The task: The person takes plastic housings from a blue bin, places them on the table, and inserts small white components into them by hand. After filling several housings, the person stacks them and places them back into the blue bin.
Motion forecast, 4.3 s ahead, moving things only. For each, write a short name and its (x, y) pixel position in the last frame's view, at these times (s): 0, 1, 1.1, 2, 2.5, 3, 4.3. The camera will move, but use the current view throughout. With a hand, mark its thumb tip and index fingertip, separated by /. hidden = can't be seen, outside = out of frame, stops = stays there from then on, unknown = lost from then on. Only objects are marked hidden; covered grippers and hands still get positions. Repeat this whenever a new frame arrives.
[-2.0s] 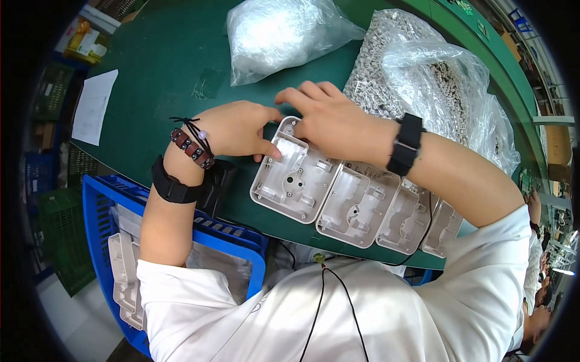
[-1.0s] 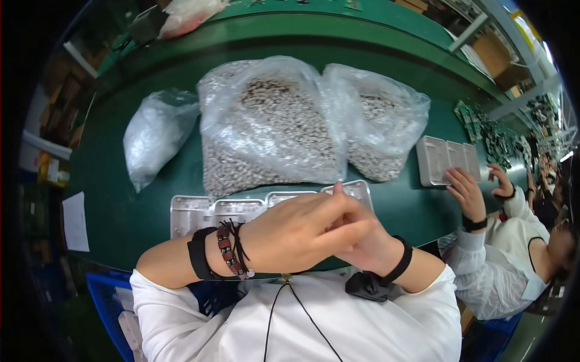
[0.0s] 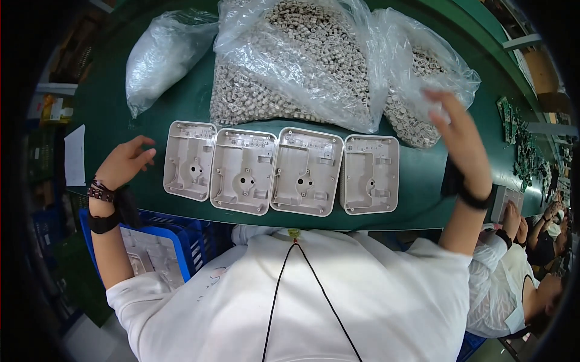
white plastic housing: (189, 160) (257, 171) (278, 176) (406, 184) (426, 185) (431, 183) hidden
white plastic housing: (243, 171) (321, 183) (340, 184) (455, 161) (463, 114) (474, 118) (474, 118)
white plastic housing: (306, 172) (377, 186) (393, 183) (482, 154) (483, 110) (491, 120) (491, 120)
white plastic housing: (371, 175) (422, 188) (432, 182) (501, 166) (504, 124) stops
left hand: (152, 151)/(151, 144) (228, 153)/(228, 156) (244, 159)/(245, 161) (379, 169)/(368, 172) (404, 184)/(390, 178) (406, 182)/(393, 176) (137, 271)/(123, 271)
right hand: (431, 117)/(425, 92) (421, 206)/(438, 181) (428, 195)/(448, 176) (466, 162)/(485, 146) (472, 115)/(486, 102) (402, 223)/(413, 193) (274, 161)/(250, 150)

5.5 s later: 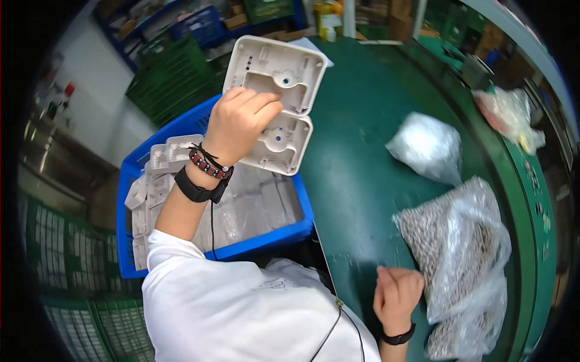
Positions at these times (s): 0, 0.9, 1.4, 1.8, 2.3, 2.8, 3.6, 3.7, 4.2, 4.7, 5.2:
white plastic housing: (275, 75) (423, 320) hidden hidden hidden hidden (427, 357) (427, 358) (418, 355) (420, 350) (431, 356)
white plastic housing: (276, 142) (360, 293) (405, 328) (412, 338) (415, 334) (412, 333) (403, 333) stops
white plastic housing: hidden hidden hidden (165, 187) (165, 191) (163, 182) (413, 295) (409, 302) (401, 282) (387, 290) (393, 287)
white plastic housing: hidden hidden hidden (171, 216) (171, 216) (165, 211) (399, 250) (397, 261) (364, 263) (368, 255) (377, 253)
left hand: (266, 114)/(274, 107) (405, 285)/(413, 286) (222, 108)/(229, 104) (158, 180)/(149, 165) (154, 193)/(150, 172) (162, 202)/(162, 191) (386, 277)/(391, 280) (383, 286)/(388, 289) (370, 277)/(373, 278) (362, 280)/(364, 279) (383, 249)/(396, 262)
right hand: (383, 279)/(383, 269) (379, 328)/(394, 316) (403, 350)/(408, 338) (421, 348)/(423, 343) (429, 336)/(438, 327) (436, 314)/(445, 303) (423, 356)/(436, 349) outside/(436, 357) (436, 353)/(443, 347) (421, 350)/(429, 343) (366, 327)/(382, 311)

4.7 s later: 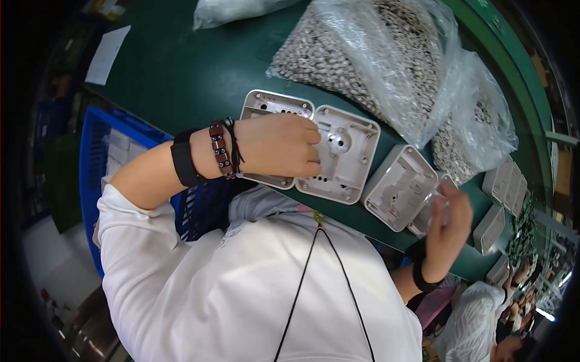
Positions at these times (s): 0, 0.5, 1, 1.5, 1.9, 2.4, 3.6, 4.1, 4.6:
white plastic housing: (433, 208) (452, 213) (452, 213) (452, 213) (452, 213) (457, 212) hidden hidden hidden
white plastic housing: (401, 187) (401, 187) (411, 179) (404, 187) (412, 181) (408, 193) stops
white plastic housing: (338, 154) (341, 148) (342, 147) (332, 141) (363, 158) (360, 165) stops
white plastic housing: (275, 138) (275, 129) (232, 107) (232, 107) (232, 107) (244, 100) (300, 135) stops
left hand: (299, 165)/(300, 162) (291, 116)/(318, 117) (322, 145)/(343, 140) (319, 142)/(316, 139) (341, 179)/(342, 159) (264, 138)/(275, 109) (148, 290)/(137, 295) (165, 286)/(155, 285) (169, 282)/(154, 277)
right hand: (437, 201)/(442, 186) (350, 211)/(350, 184) (357, 204)/(361, 177) (397, 214)/(405, 203) (359, 203)/(365, 187) (419, 215)/(434, 197) (448, 203)/(431, 180) (408, 188)/(407, 158) (431, 205)/(425, 183)

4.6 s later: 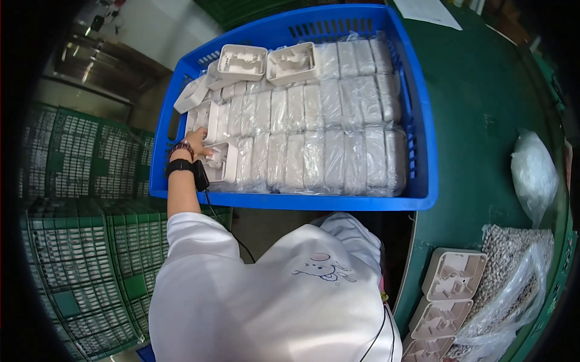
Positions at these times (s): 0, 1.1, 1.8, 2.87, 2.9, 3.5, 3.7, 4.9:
white plastic housing: (203, 120) (535, 96) (480, 190) (469, 227) stops
white plastic housing: (218, 162) (457, 155) (453, 138) (475, 129) (466, 140) (475, 177) stops
white plastic housing: hidden hidden (507, 135) (494, 116) (494, 116) (494, 116) (486, 113) (467, 124)
small clear plastic bag: (535, 176) (535, 176) (535, 176) (535, 176) (535, 176) (535, 176) (535, 176) (510, 62)
left hand: (210, 157)/(205, 134) (475, 98)/(506, 104) (473, 146)/(475, 166) (459, 170)/(471, 171) (466, 148)/(476, 144) (473, 171)/(478, 167) (470, 120)/(476, 118) (508, 70)/(527, 72)
right hand: outside/(452, 360) outside outside outside outside outside outside outside

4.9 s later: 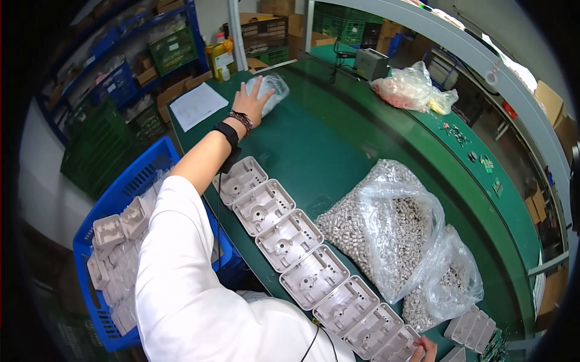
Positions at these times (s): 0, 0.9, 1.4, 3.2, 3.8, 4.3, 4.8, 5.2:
white plastic housing: hidden (114, 229) (94, 221) (331, 181) stops
white plastic housing: hidden (134, 220) (134, 220) hidden (122, 126) (202, 134) (307, 154) (310, 156)
small clear plastic bag: (267, 92) (211, 98) stops
left hand: (257, 106)/(271, 90) (101, 245)/(89, 247) (92, 234)/(85, 228) (147, 184)/(141, 185) (125, 119)/(115, 118) (197, 33)/(193, 25) (284, 161)/(295, 165) (267, 159)/(288, 144)
right hand: (421, 347)/(421, 339) (393, 286)/(394, 271) (407, 300)/(408, 289) (333, 311)/(338, 304) (337, 320)/(341, 314) (360, 313)/(364, 306) (375, 317)/(380, 311) (367, 313)/(369, 306)

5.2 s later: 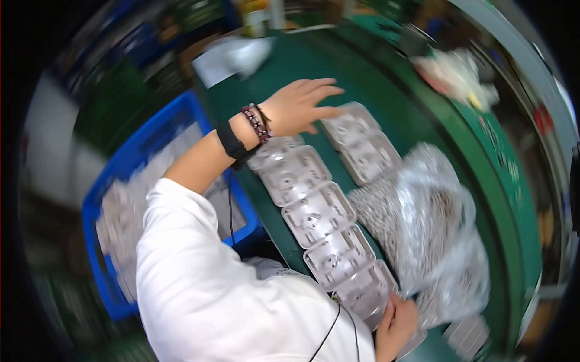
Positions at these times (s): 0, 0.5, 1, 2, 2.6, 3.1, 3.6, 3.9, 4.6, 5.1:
white plastic housing: hidden (119, 199) (123, 199) (458, 162) (469, 319) (459, 324) (430, 296) (415, 252) (243, 94) (256, 91)
white plastic housing: (106, 234) (106, 234) (104, 225) (299, 106) (312, 78) (318, 92) (333, 98) stops
left hand: (313, 125)/(341, 113) (109, 186)/(103, 181) (120, 217)/(117, 216) (317, 155)/(326, 155) (306, 84)/(309, 85) (306, 95)/(303, 90) (379, 115)/(386, 98) (366, 288)/(395, 275) (233, 106)/(232, 94) (253, 98)/(253, 93)
right hand: (387, 306)/(391, 299) (385, 277)/(386, 271) (359, 268)/(360, 260) (432, 203)/(437, 197) (453, 342)/(455, 339) (454, 344)/(454, 338) (436, 326)/(439, 316) (413, 301)/(416, 286) outside (408, 353)/(411, 347)

